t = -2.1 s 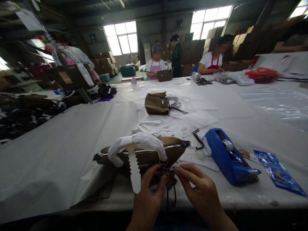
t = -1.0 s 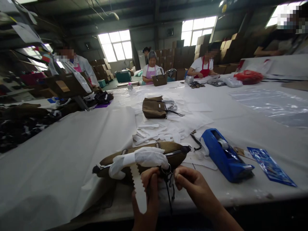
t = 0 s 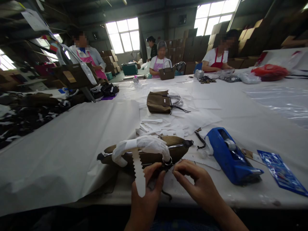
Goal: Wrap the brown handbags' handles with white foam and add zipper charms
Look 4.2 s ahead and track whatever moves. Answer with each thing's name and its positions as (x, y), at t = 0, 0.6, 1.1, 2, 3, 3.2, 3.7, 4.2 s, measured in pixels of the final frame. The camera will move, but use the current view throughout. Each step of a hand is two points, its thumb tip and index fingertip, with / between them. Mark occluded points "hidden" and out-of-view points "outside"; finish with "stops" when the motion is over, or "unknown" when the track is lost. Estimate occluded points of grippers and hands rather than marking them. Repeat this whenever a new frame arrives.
brown handbag with foam-wrapped handles: (145, 156) (142, 157) (140, 155) (152, 155) (143, 155) stops
leopard flower charm with black cord: (167, 168) (167, 170) (166, 167) (172, 174) (173, 173) stops
left hand: (163, 174)/(163, 167) (161, 176)/(160, 166) (156, 169)/(154, 165) (167, 175)/(168, 174) (171, 177)/(172, 169) (172, 178)/(173, 169) (171, 179)/(173, 170) (168, 183)/(170, 178)
right hand: (174, 173)/(174, 177) (172, 172)/(169, 174) (180, 168)/(175, 161) (186, 178)/(185, 175) (179, 174)/(178, 175) (177, 175)/(177, 175) (176, 177)/(179, 180) (178, 180)/(177, 182)

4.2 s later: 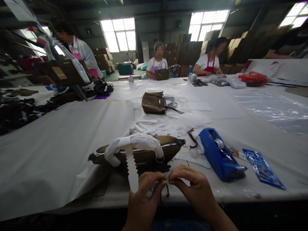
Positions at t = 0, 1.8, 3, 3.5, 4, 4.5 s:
leopard flower charm with black cord: (166, 171) hidden (161, 182) (162, 176) (163, 173) hidden
white foam wrapping sheet: hidden (223, 153) (157, 192) (168, 195) (159, 181) (157, 183)
right hand: (170, 179)/(170, 181) (233, 133)/(232, 130) (163, 173)/(157, 163) (179, 167)/(167, 168) (165, 184)/(165, 167) (160, 176)/(162, 180)

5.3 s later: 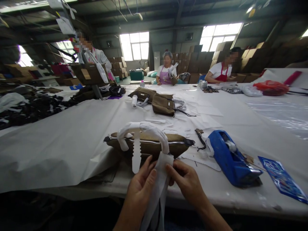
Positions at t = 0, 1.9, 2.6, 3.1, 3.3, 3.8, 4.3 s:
white foam wrapping sheet: (160, 183) (160, 172) (159, 177) (158, 173) (160, 172) (161, 181) (163, 179)
left hand: (161, 173)/(157, 158) (164, 167)/(158, 163) (166, 168)/(162, 161) (166, 168)/(163, 161) (165, 168)/(162, 161) (166, 172)/(167, 168) (169, 170)/(162, 164)
right hand: (166, 166)/(168, 176) (253, 175)/(249, 180) (248, 185)/(248, 189) (162, 159)/(166, 170) (164, 160)/(168, 168) (170, 162)/(171, 180) (169, 163)/(160, 166)

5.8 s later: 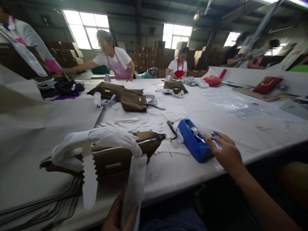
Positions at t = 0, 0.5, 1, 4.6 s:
right hand: (206, 140)/(205, 139) (219, 144)/(217, 144) (210, 154)/(211, 156) (233, 162)/(228, 164)

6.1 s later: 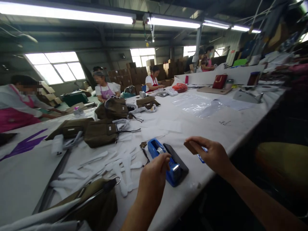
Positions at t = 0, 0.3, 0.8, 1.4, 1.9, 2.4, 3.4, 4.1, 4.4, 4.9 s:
brown handbag with foam-wrapped handles: (79, 207) (79, 207) (79, 207) outside outside outside outside outside outside outside
brown paper hang tag: (191, 148) (151, 216) hidden hidden hidden hidden hidden hidden hidden hidden
left hand: (164, 159)/(169, 158) outside unknown
right hand: (190, 142)/(186, 142) outside/(149, 215) outside outside outside outside outside unknown

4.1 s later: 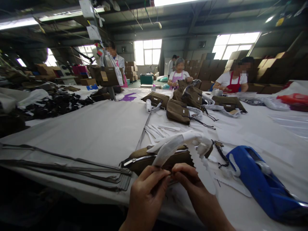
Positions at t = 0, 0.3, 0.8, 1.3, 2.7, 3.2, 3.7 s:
brown handbag with foam-wrapped handles: (165, 159) (165, 159) (166, 161) (165, 161) (170, 151) (242, 104) (265, 101)
white foam wrapping sheet: hidden hidden hidden hidden (229, 170) (242, 112) hidden
left hand: (167, 178)/(171, 176) (167, 179)/(172, 178) (163, 180)/(170, 182) (163, 181)/(168, 181) (147, 141)/(143, 133) (172, 126)/(170, 126) (171, 106)/(171, 107)

